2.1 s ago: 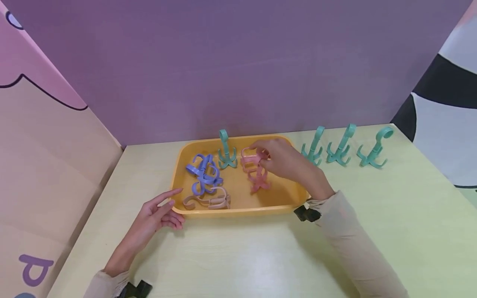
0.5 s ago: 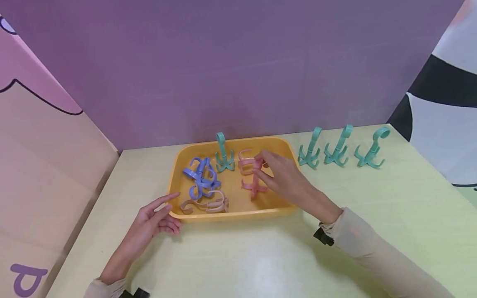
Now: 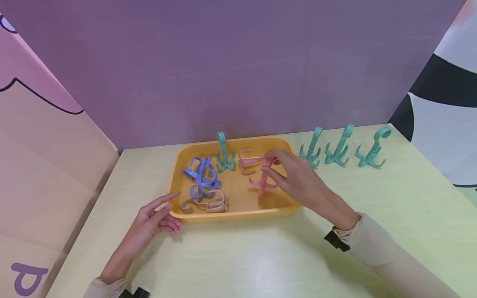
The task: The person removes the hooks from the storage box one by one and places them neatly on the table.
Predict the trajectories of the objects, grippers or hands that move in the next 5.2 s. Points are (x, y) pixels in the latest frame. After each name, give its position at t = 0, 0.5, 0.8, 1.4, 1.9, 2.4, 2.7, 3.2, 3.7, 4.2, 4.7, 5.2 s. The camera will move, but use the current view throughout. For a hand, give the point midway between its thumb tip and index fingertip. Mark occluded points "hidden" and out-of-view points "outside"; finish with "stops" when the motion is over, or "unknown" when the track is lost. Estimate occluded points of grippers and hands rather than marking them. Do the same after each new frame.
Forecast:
pink plastic hook: (264, 177) (273, 171) (282, 164) (316, 154) (326, 162) (321, 171) stops
right hand: (272, 167) (284, 160) (292, 153) (326, 139) (332, 144) (326, 156) (326, 158) (332, 152) (329, 150) (310, 161) (271, 170) (223, 185)

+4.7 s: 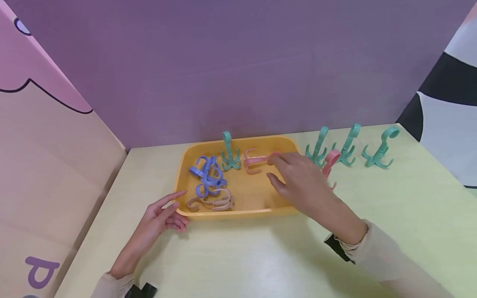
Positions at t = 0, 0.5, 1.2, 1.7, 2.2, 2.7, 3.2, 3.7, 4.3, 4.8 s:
beige plastic hook: (213, 203) (213, 203) (213, 203) (213, 203) (213, 203) (219, 196) (227, 195) (235, 195) (247, 193) (254, 192)
right hand: (277, 170) (229, 184) (202, 194) (196, 207) (198, 210) (196, 213) (201, 202) (218, 187) (247, 186) (257, 176)

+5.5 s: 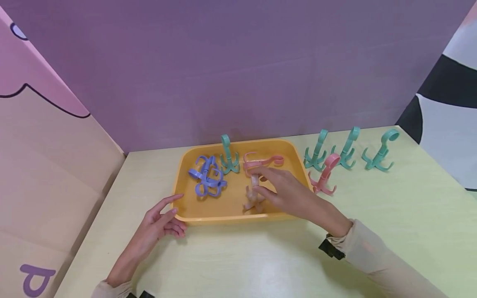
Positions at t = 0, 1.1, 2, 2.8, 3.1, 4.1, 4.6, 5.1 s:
beige plastic hook: (255, 196) (285, 180) (352, 153) (371, 155) (362, 170) (360, 179) stops
right hand: (259, 181) (294, 167) (374, 133) (383, 138) (369, 152) (368, 161) (369, 159) (367, 152)

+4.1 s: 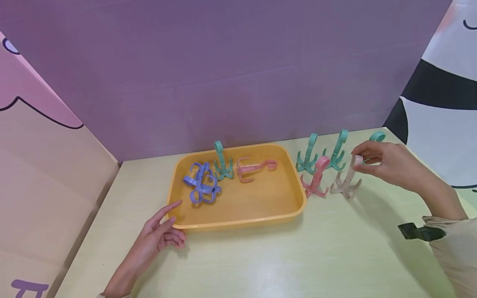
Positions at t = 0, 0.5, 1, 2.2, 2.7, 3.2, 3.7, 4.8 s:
right hand: (357, 162) (357, 160) (355, 154) (287, 161) (270, 158) (272, 163) (276, 170) (277, 177)

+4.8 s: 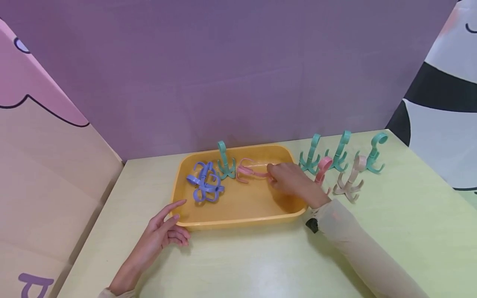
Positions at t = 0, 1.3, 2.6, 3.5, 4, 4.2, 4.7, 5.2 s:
pink plastic hook: (254, 173) (260, 170) (291, 169) (354, 148) (390, 150) (400, 153) (392, 170) (386, 179)
right hand: (279, 177) (269, 159) (299, 158) (372, 127) (407, 129) (414, 133) (399, 154) (395, 162)

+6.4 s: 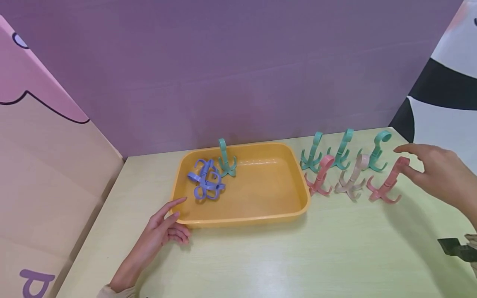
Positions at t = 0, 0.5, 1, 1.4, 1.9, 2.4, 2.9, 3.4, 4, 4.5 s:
right hand: (399, 159) (387, 155) (337, 160) (298, 151) (262, 144) (240, 137) (229, 144) (231, 147) (232, 149) (235, 146)

